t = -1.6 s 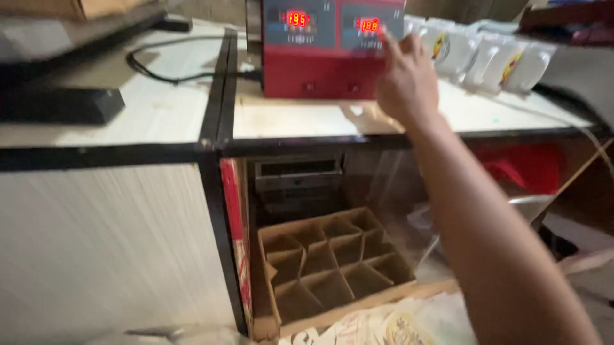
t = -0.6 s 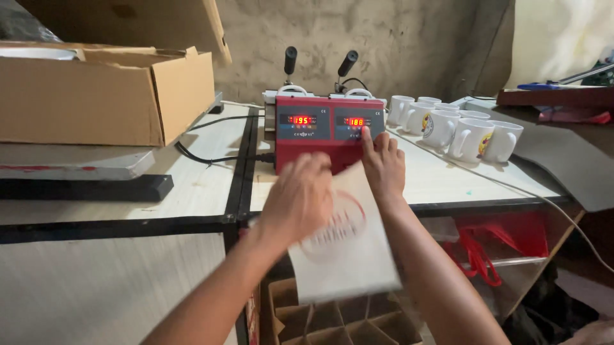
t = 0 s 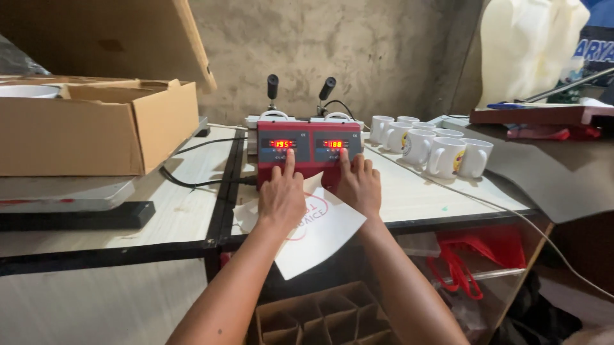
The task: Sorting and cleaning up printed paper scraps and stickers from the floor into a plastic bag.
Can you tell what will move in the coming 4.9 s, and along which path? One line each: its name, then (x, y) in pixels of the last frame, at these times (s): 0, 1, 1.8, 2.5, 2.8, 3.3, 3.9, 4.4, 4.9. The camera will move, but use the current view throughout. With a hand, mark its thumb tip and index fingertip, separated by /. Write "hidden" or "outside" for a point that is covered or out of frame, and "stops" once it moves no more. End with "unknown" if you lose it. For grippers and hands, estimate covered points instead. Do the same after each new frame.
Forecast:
bunch of white printed paper sheets: (315, 228) (311, 228) (319, 228) (426, 333) outside outside outside outside outside
left hand: (296, 193)/(294, 188) (294, 191)/(290, 185) (296, 192)/(297, 183) outside outside outside outside outside outside
right hand: (337, 180)/(347, 148) (332, 185)/(346, 151) (345, 179)/(350, 152) outside/(415, 319) outside outside outside outside outside

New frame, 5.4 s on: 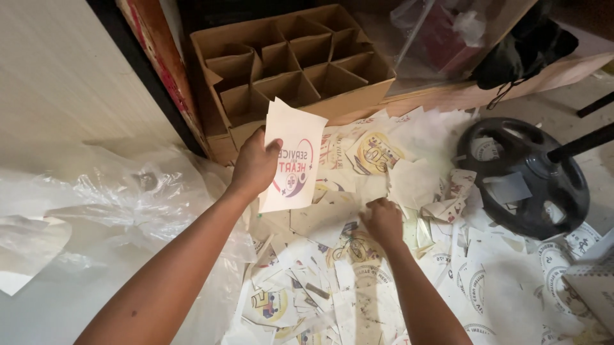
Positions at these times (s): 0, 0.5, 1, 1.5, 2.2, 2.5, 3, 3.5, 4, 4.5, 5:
bunch of white printed paper sheets: (293, 158) (288, 156) (286, 152) (327, 174) (339, 180) (341, 178) (347, 177) (343, 165) (319, 165) (308, 164) (307, 162)
sheets with yellow 20 logo: (355, 247) (359, 232) (389, 187) (339, 193) (344, 184) (344, 181) (359, 177) (352, 163) (322, 165) (311, 163) (311, 162)
left hand: (279, 140)/(276, 139) (278, 138)/(276, 137) (276, 138)/(273, 135) (298, 136)/(291, 105) (309, 144)/(318, 131) (307, 146)/(315, 128) (303, 152)/(295, 117) (298, 145)/(307, 137) (295, 149)/(303, 144) (294, 149)/(303, 142) (299, 151)/(302, 143)
right hand: (362, 213)/(367, 207) (361, 211)/(363, 207) (419, 168)/(421, 163) (393, 162)/(390, 162) (397, 157)/(396, 155) (402, 160)/(398, 159) (417, 157)/(416, 156) (412, 141)/(415, 139) (376, 165)/(372, 166) (344, 219)/(347, 212) (339, 210)/(344, 202)

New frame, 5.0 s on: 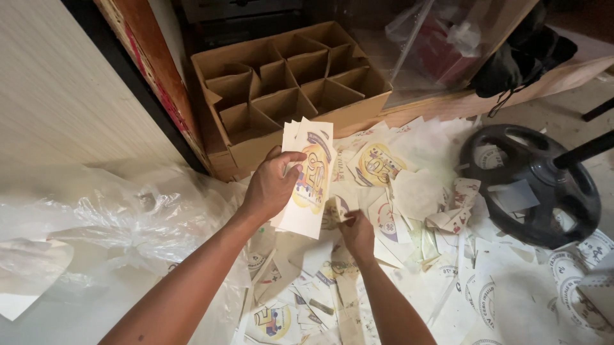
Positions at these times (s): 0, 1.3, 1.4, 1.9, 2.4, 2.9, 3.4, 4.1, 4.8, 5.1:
bunch of white printed paper sheets: (307, 177) (314, 181) (313, 180) (322, 187) (311, 182) (313, 181) (314, 179) (334, 194) (328, 183) (337, 183)
left hand: (299, 167)/(302, 159) (294, 167)/(294, 169) (294, 166)/(295, 166) (299, 174)/(297, 124) (291, 171)/(300, 158) (297, 172)/(307, 159) (300, 177)/(304, 147) (317, 184)/(324, 164) (315, 181)/(301, 141) (322, 192)/(326, 173)
right hand: (342, 223)/(347, 215) (364, 193)/(368, 202) (375, 210)/(381, 212) (375, 236)/(378, 239) (406, 210)/(403, 212) (368, 190)/(366, 193) (323, 196)/(334, 181) (353, 201)/(325, 194) (336, 197)/(333, 188) (345, 194)/(345, 176)

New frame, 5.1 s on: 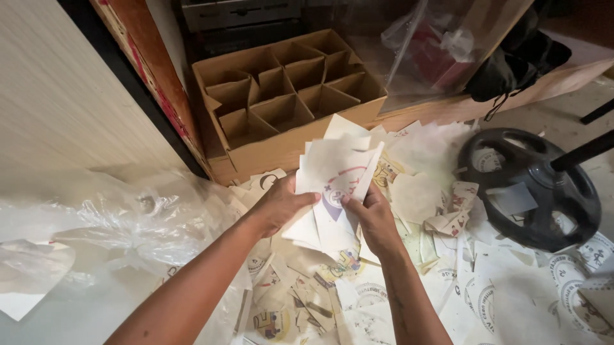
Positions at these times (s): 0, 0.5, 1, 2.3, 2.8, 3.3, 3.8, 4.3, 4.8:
bunch of white printed paper sheets: (336, 187) (343, 208) (336, 202) (339, 201) (343, 192) (335, 196) (316, 182) (342, 194) (344, 203)
left hand: (321, 196)/(324, 178) (308, 169)/(335, 181) (328, 194)/(327, 177) (333, 220)/(333, 213) (333, 211)/(320, 204) (319, 185)/(332, 194) (318, 186)/(311, 167) (360, 200)/(329, 189) (349, 199)/(333, 201)
right hand: (344, 198)/(343, 181) (361, 201)/(362, 198) (362, 200)/(369, 168) (351, 195)/(347, 184) (352, 198)/(355, 180) (337, 194)/(347, 191) (328, 210)/(333, 180) (364, 177)/(354, 185) (341, 209)/(336, 214)

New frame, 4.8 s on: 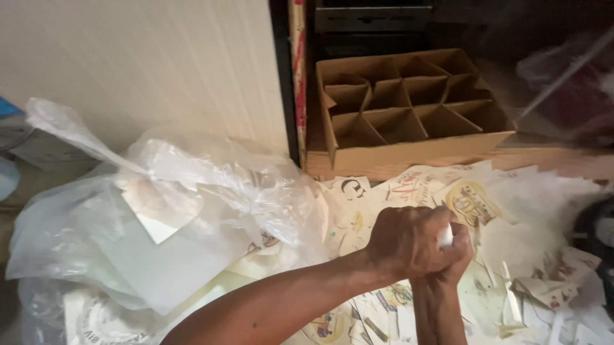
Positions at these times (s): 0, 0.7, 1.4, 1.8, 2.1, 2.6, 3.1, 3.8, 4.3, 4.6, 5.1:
bunch of white printed paper sheets: (445, 236) (213, 250) (228, 245) (235, 242) hidden hidden hidden hidden hidden hidden hidden
clear plastic bag: (173, 230) (168, 241) (197, 223) (298, 193) stops
crumpled floral paper scrap: (561, 287) (561, 287) (561, 287) (561, 287) (561, 287) (561, 287) (561, 287) (584, 286) (509, 238) (523, 220) (457, 214)
left hand: (466, 235)/(441, 231) (222, 270)/(201, 250) (257, 261)/(258, 236) (199, 287)/(208, 273) (339, 289)/(334, 262) (418, 227)/(407, 229) (388, 238)/(398, 226) (424, 243)/(437, 229) (504, 267)/(500, 224) (506, 236)/(509, 230) (438, 214)/(443, 211)
right hand: (432, 239)/(429, 244) (288, 259)/(301, 228) (272, 317)/(277, 258) (375, 232)/(374, 225) (453, 286)/(457, 269) (519, 299)/(536, 300) outside/(583, 344) (533, 274)/(530, 270) (483, 261)/(488, 243) (517, 240)/(524, 221) (484, 196)/(477, 179)

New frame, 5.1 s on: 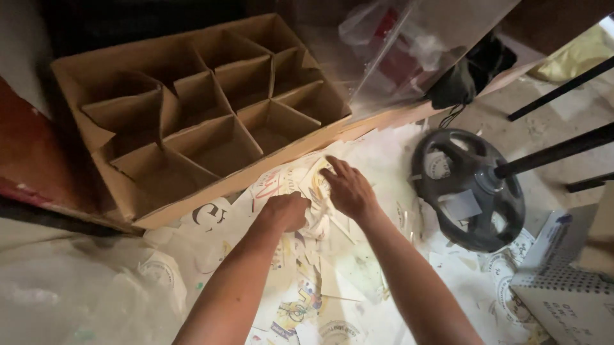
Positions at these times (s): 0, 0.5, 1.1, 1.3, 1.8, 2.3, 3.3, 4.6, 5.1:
crumpled floral paper scrap: (315, 218) (293, 207) (305, 208) (316, 216) (368, 253) (386, 235) (438, 269) (464, 239) (481, 248)
large sheet with red lettering and flowers: (379, 163) (364, 164) (353, 178) (372, 180) (378, 192) (386, 188) (424, 199) (355, 255) (348, 250)
left hand: (298, 217)/(303, 209) (279, 213)/(290, 206) (291, 212)/(301, 204) (299, 214)/(308, 207) (329, 239)/(336, 221) (344, 221)/(349, 200) (408, 231)/(401, 206) (323, 221)/(302, 192) (326, 238)/(323, 227)
right hand: (334, 188)/(323, 171) (304, 174)/(306, 169) (338, 203)/(335, 204) (356, 225)/(352, 227) (370, 233)/(371, 225) (387, 234)/(389, 221) (459, 224)/(461, 205) (425, 243)/(423, 238) (430, 251)/(432, 242)

